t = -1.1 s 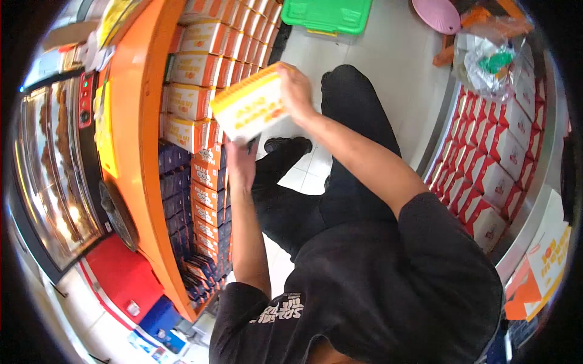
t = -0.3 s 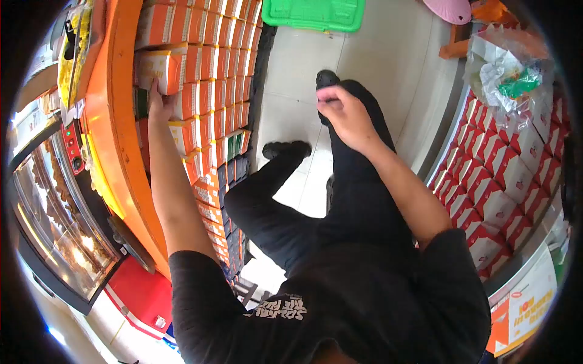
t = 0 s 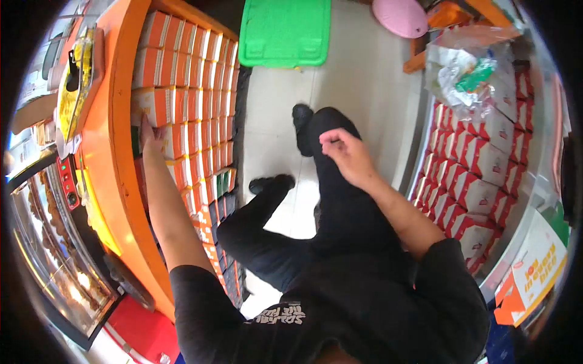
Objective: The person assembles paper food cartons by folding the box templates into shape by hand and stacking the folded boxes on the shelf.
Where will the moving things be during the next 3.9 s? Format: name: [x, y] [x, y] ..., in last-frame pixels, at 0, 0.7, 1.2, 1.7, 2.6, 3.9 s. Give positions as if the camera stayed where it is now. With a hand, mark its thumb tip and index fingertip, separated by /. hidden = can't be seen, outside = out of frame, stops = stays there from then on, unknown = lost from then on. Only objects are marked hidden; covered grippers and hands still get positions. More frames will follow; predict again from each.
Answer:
orange, yellow and white carton template: [531, 273] [531, 273] [535, 304] hidden [242, 273] [288, 236]
left hand: [144, 116]/[151, 118] [326, 135]/[327, 129] [298, 173]/[300, 162] [306, 240]/[303, 223] [232, 336]/[224, 330] [252, 275]/[261, 271]

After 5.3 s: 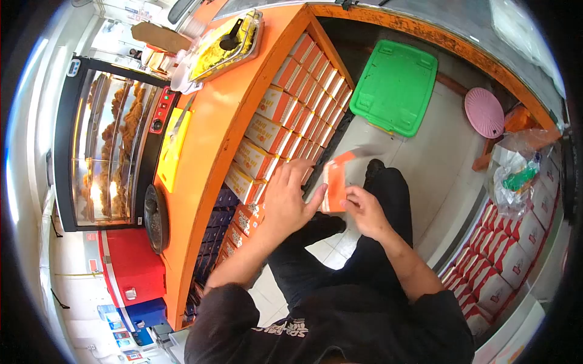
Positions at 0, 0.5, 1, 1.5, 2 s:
orange, yellow and white carton template: [337, 182] [324, 173] [314, 176] [300, 196] [295, 212]
left hand: [328, 189]/[315, 167] [321, 192]/[308, 175] [310, 202]/[296, 182] [292, 213]/[276, 197] [291, 222]/[272, 207]
right hand: [341, 202]/[340, 195] [337, 188]/[338, 177] [342, 168]/[335, 171] [320, 196]/[317, 196] [302, 208]/[297, 207]

